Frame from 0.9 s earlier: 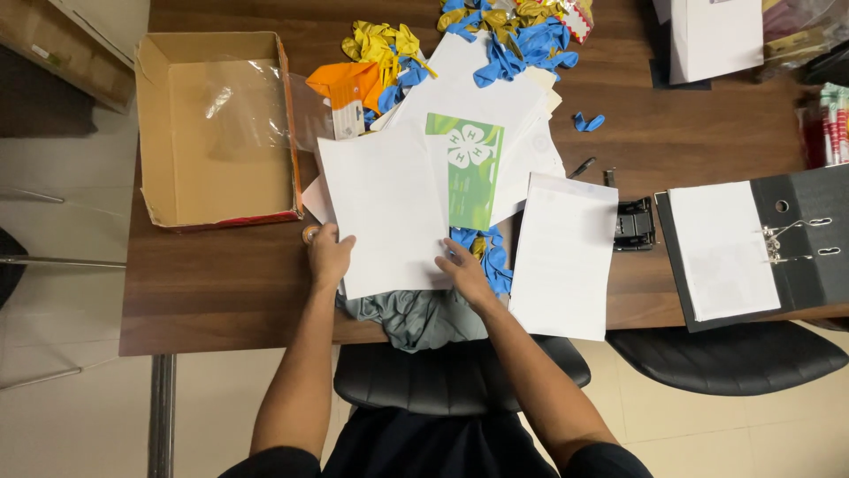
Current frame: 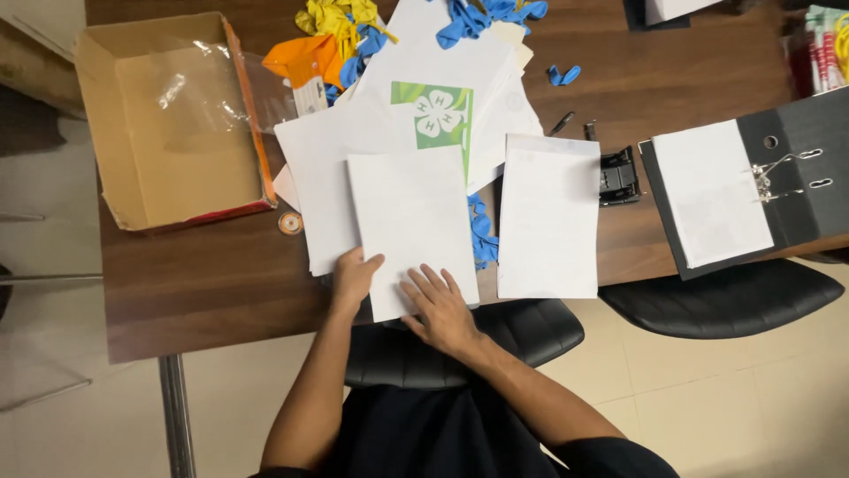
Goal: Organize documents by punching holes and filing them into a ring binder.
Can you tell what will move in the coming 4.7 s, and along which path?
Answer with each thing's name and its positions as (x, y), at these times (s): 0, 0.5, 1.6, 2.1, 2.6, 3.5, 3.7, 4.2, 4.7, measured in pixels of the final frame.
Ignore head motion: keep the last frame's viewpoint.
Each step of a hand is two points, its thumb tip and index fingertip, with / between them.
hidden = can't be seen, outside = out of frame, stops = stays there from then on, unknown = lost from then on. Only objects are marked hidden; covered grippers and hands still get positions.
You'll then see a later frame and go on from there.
thin set of white paper sheets: (413, 231) (440, 228) (466, 254) (482, 257) (468, 260) (492, 245) (501, 254) (528, 244) (492, 286)
left hand: (381, 255)/(382, 252) (389, 255)/(397, 258) (428, 315)/(418, 311) (428, 312)/(416, 301) (459, 298)/(453, 289) (456, 292)/(454, 282) (443, 290)/(446, 281) (496, 311)/(497, 298) (464, 313)/(455, 287)
right hand: (407, 319)/(404, 283) (435, 302)/(437, 298) (613, 240)/(627, 214) (534, 288)/(520, 273) (522, 283)/(518, 277) (535, 313)/(515, 318) (517, 347)/(516, 352) (549, 248)/(553, 228) (560, 274)/(551, 265)

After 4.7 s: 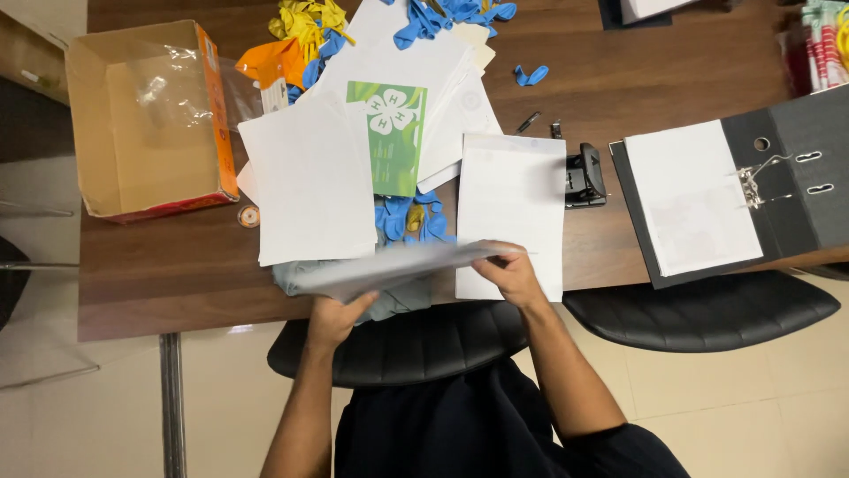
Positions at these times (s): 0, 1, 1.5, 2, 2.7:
thin set of white paper sheets: (405, 268) (446, 254) (509, 213) (507, 223) (488, 210)
left hand: (374, 294)/(369, 268) (411, 263)/(410, 252) (466, 220)/(446, 203) (468, 234)/(459, 229) (436, 233)/(432, 220)
right hand: (475, 259)/(466, 250) (498, 245)/(501, 233) (562, 231)/(571, 216) (551, 233)/(549, 229) (534, 232)/(527, 219)

